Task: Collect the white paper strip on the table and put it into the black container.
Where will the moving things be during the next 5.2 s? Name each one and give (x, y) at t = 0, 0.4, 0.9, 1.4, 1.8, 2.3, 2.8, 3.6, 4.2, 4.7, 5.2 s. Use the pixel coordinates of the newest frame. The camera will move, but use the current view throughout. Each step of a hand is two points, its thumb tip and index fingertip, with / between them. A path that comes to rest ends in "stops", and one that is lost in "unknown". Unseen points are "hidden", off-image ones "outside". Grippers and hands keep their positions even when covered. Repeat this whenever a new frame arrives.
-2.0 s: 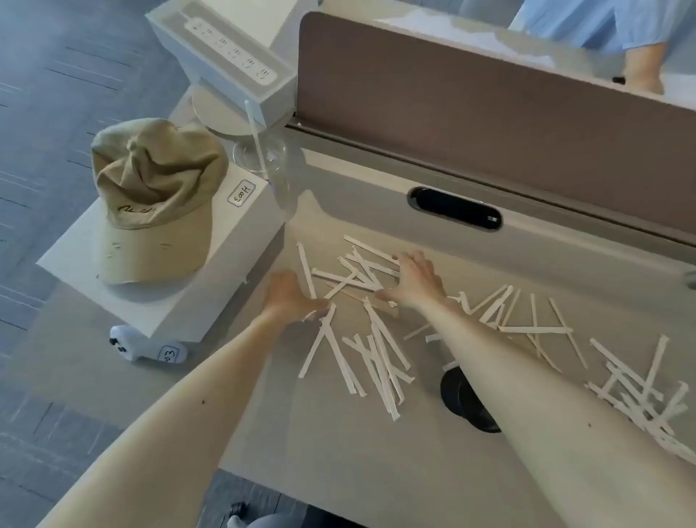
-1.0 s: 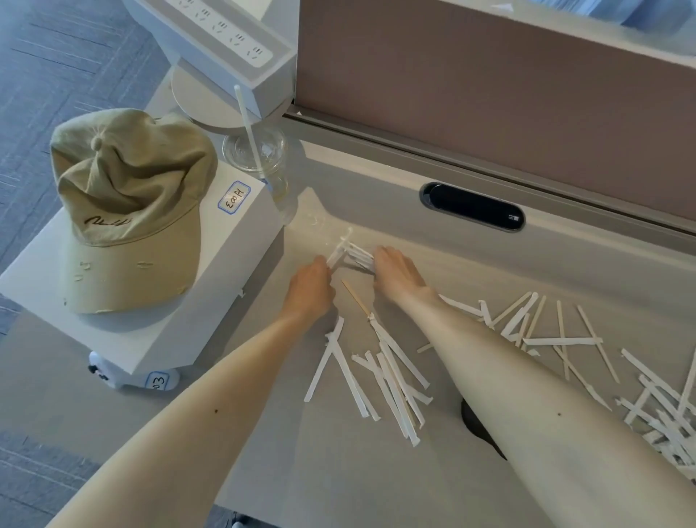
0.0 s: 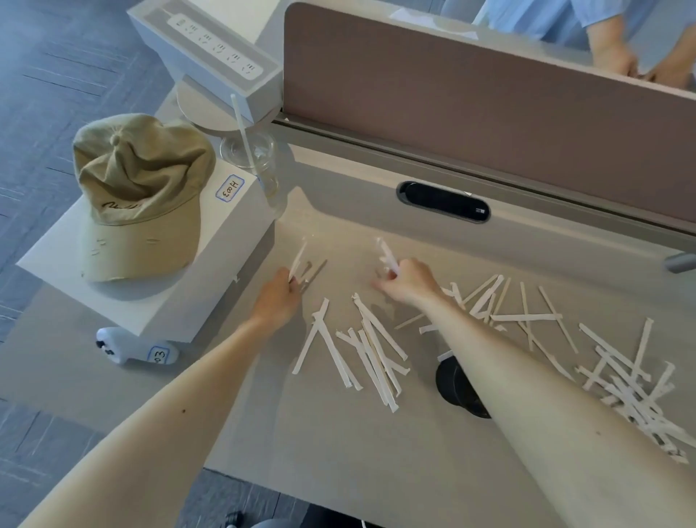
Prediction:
bunch of white paper strips: (295, 270) (324, 323) (314, 305) (424, 282) (499, 346) (490, 390) hidden hidden hidden hidden hidden
bunch of white paper strips: (391, 265) (362, 326) (380, 294) (544, 301) (562, 348) (517, 384) hidden hidden hidden hidden hidden
bunch of white paper strips: hidden hidden hidden hidden (344, 362) (344, 362) (344, 362) (365, 277) (443, 291) (408, 286) (398, 276)
bunch of white paper strips: hidden hidden (386, 358) (386, 358) (386, 358) (386, 358) (386, 358) (409, 272) (526, 308) (533, 292) (538, 306)
left hand: (298, 281)/(290, 287) (329, 337)/(316, 338) (316, 304)/(320, 314) (444, 264)/(450, 299) (524, 345)/(509, 368) (502, 368)/(488, 359) (335, 362)/(316, 365) (374, 299)/(355, 287) (428, 299)/(421, 289) (383, 297)/(393, 278) (396, 280)/(386, 291)
right hand: (373, 281)/(385, 286) (363, 338)/(375, 335) (383, 298)/(385, 302) (517, 268)/(523, 301) (548, 341)/(543, 361) (547, 343)/(533, 346) (402, 342)/(411, 344) (415, 290)/(413, 278) (524, 323)/(522, 306) (540, 303)/(538, 295) (524, 318)/(542, 310)

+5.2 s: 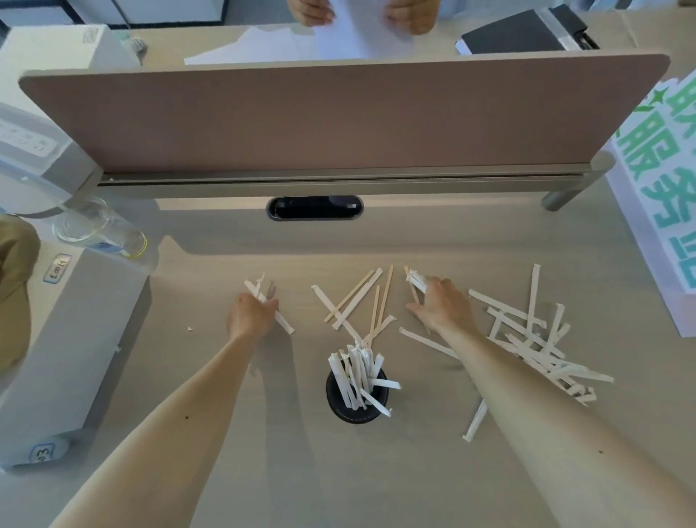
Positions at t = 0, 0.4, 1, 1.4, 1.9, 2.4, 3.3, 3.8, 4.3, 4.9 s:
bunch of white paper strips: (263, 302) (283, 282) (362, 277) (343, 269) (348, 252) (317, 233) (346, 371) (340, 380) hidden hidden
bunch of white paper strips: (422, 285) (409, 285) (427, 266) (445, 256) (455, 262) (429, 244) (365, 371) (363, 378) hidden hidden
bunch of white paper strips: hidden hidden hidden hidden hidden (311, 318) (311, 318) (311, 318) (315, 301) (306, 285)
bunch of white paper strips: hidden hidden (437, 345) (437, 345) (437, 345) (437, 345) hidden hidden (432, 341) (427, 293)
left hand: (275, 302)/(266, 317) (288, 291)/(276, 294) (385, 280)/(352, 295) (361, 280)/(337, 289) (346, 257)/(341, 260) (341, 209)/(331, 243) (353, 379)/(344, 363) (300, 342)/(311, 349) (316, 318)/(302, 305) (291, 307)/(294, 298)
right hand: (409, 303)/(428, 288) (414, 292)/(419, 285) (414, 271)/(425, 285) (435, 255)/(436, 285) (443, 258)/(455, 281) (427, 224)/(420, 256) (362, 367)/(369, 374) (407, 349)/(395, 351) (432, 350)/(430, 337) (429, 312)/(434, 299)

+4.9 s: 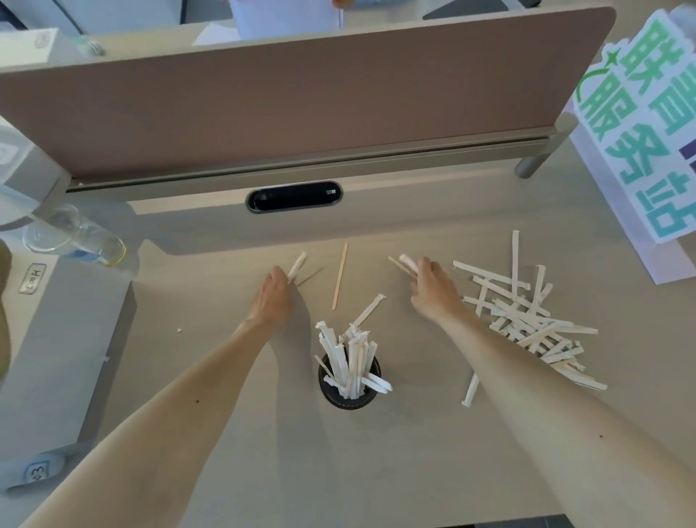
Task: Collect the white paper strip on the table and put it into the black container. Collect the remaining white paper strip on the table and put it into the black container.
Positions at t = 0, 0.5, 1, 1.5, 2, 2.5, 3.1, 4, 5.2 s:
black mesh container: (349, 384) (349, 384) (349, 384) (349, 384) (349, 384) (349, 384) (348, 385) (327, 311) (327, 311)
bunch of white paper strips: (293, 272) (338, 259) (319, 269) (293, 248) (281, 255) (320, 337) (328, 360) hidden hidden
bunch of white paper strips: (413, 268) (410, 276) (375, 301) (374, 266) (394, 249) (368, 329) (360, 363) hidden hidden
bunch of white paper strips: hidden hidden hidden hidden hidden (509, 328) (509, 328) (509, 328) (516, 313)
left hand: (280, 297)/(283, 287) (340, 270)/(330, 272) (302, 288)/(306, 277) (300, 243)/(286, 273) (312, 252)/(288, 287) (340, 368)/(323, 362) (298, 364)/(310, 356) (304, 276)/(304, 283) (505, 317)/(509, 297)
right hand: (417, 286)/(420, 273) (421, 282)/(417, 273) (363, 320)/(366, 310) (387, 288)/(376, 260) (382, 231)/(376, 277) (345, 348)/(360, 353) (388, 348)/(380, 342) (388, 293)/(378, 296) (537, 327)/(538, 322)

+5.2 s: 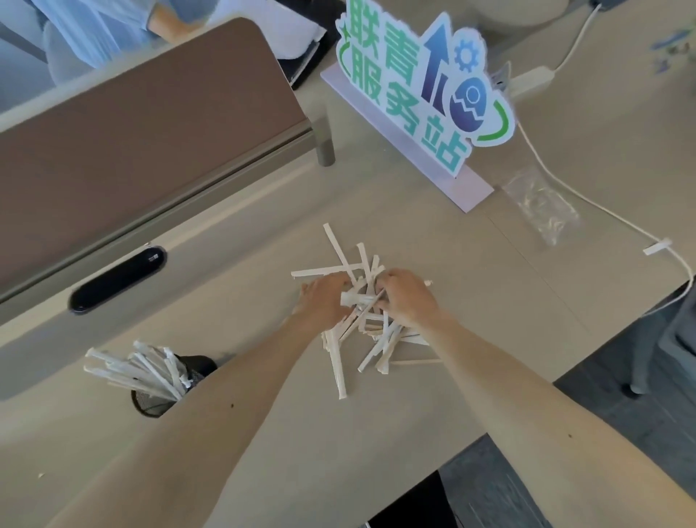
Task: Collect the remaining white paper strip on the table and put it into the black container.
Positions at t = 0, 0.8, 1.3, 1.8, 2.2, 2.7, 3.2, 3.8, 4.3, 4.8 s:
bunch of white paper strips: (350, 299) (366, 294) (327, 296) (300, 309) (290, 278) (279, 290) (314, 256) (310, 264) (263, 302) (23, 345)
bunch of white paper strips: (383, 310) (413, 316) (402, 297) (386, 274) (358, 274) (343, 279) (375, 270) (382, 269) (344, 252) (156, 287)
left hand: (350, 304)/(349, 283) (364, 305)/(355, 289) (309, 308)/(310, 297) (296, 317)/(285, 321) (288, 286)/(281, 300) (280, 297)/(280, 312) (318, 273)/(308, 261) (300, 279)/(301, 280) (273, 311)/(243, 330) (56, 340)/(46, 376)
right hand: (378, 301)/(379, 295) (393, 333)/(420, 328) (413, 303)/(409, 290) (385, 276)/(383, 285) (349, 284)/(359, 280) (345, 290)/(340, 284) (381, 276)/(374, 262) (396, 274)/(385, 271) (344, 263)/(354, 280) (143, 289)/(164, 307)

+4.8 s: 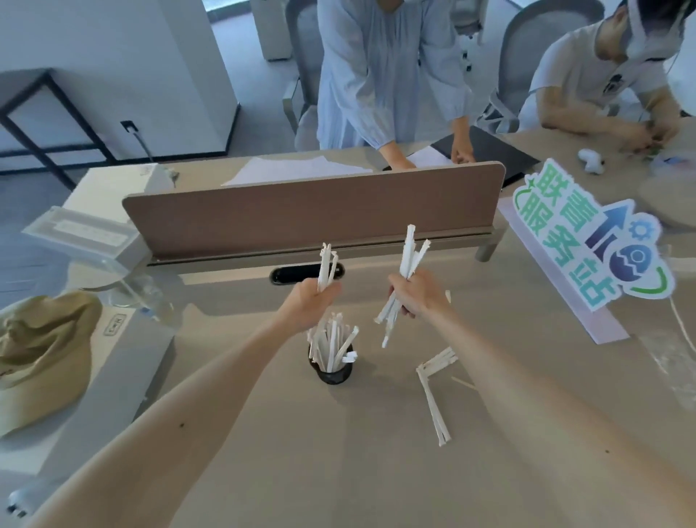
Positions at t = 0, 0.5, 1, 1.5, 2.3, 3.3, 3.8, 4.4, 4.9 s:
bunch of white paper strips: (324, 281) (312, 329) (322, 338) (317, 343) hidden hidden hidden hidden hidden
bunch of white paper strips: (401, 283) (346, 315) (336, 339) (341, 344) hidden hidden hidden hidden hidden
bunch of white paper strips: (438, 363) (438, 363) (438, 363) (438, 363) (438, 363) (438, 363) (450, 347) (452, 326) (437, 378)
bunch of white paper strips: (515, 409) (515, 409) (515, 409) (515, 409) (515, 409) (530, 388) (536, 391) (519, 376) (551, 404)
left hand: (338, 286)/(326, 303) (328, 341)/(318, 340) (316, 349)/(310, 352) (306, 358)/(308, 359) (439, 301)/(429, 311) (429, 323)/(435, 316) (445, 354)/(438, 346) (437, 329)/(439, 325) (422, 398)/(427, 377)
right hand: (394, 281)/(394, 297) (335, 322)/(341, 331) (334, 347)/(340, 350) (361, 356)/(347, 358) (496, 369)/(494, 367) (532, 397)/(520, 382) (522, 387)/(524, 380) (523, 385)/(515, 370) (533, 396)/(550, 405)

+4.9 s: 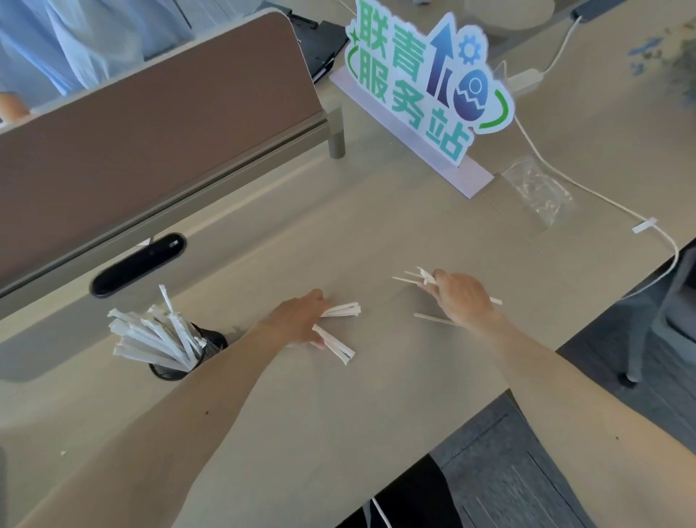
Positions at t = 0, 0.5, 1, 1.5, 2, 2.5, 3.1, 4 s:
bunch of white paper strips: (328, 314) (331, 323) (295, 268) (58, 281) (61, 356) (124, 357) (128, 346) (134, 347)
bunch of white paper strips: (440, 284) (443, 313) (405, 260) (197, 209) (127, 293) (159, 325) (159, 325) (162, 331)
left hand: (322, 340)/(321, 315) (311, 329)/(324, 312) (319, 265)/(303, 282) (100, 245)/(91, 286) (102, 334)/(94, 350) (159, 361)/(137, 354) (149, 356)/(142, 350) (101, 325)/(97, 301)
right hand: (424, 283)/(442, 283) (431, 315)/(433, 309) (388, 254)/(404, 273) (178, 208)/(180, 251) (118, 301)/(142, 315) (142, 343)/(163, 336) (154, 329)/(168, 329) (145, 297)/(144, 288)

